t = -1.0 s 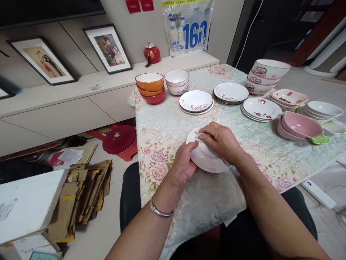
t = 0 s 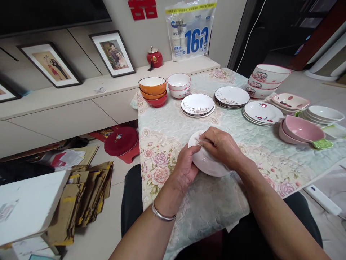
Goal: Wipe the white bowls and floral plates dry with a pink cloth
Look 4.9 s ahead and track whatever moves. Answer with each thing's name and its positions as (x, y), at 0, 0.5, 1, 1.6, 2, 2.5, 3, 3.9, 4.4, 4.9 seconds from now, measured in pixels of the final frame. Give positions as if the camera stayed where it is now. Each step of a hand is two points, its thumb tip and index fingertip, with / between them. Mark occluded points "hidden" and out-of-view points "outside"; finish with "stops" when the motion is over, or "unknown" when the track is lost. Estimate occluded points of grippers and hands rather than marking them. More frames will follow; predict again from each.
white plate: (211, 155) (211, 153) (211, 153) (212, 149) (212, 150) (214, 154) (216, 154) (219, 159) (219, 157) (222, 161)
pale pink cloth: (202, 141) (201, 141) (196, 143) (208, 135) (222, 151) (219, 155) (210, 156) (226, 158) (229, 156) (230, 158)
left hand: (203, 147)/(203, 138) (205, 150)/(204, 135) (205, 153)/(205, 137) (209, 155)/(205, 135) (209, 155)/(205, 135) (206, 156)/(205, 138) (206, 156)/(206, 140) (211, 158)/(211, 141) (214, 159)/(211, 139) (214, 160)/(213, 142)
right hand: (203, 140)/(201, 141) (204, 141)/(202, 142) (201, 141)/(199, 143) (207, 135)/(207, 135) (212, 133)/(208, 132) (207, 136)/(204, 136) (202, 140)/(198, 141) (208, 135)/(207, 137) (212, 133)/(209, 134) (211, 136)/(207, 135)

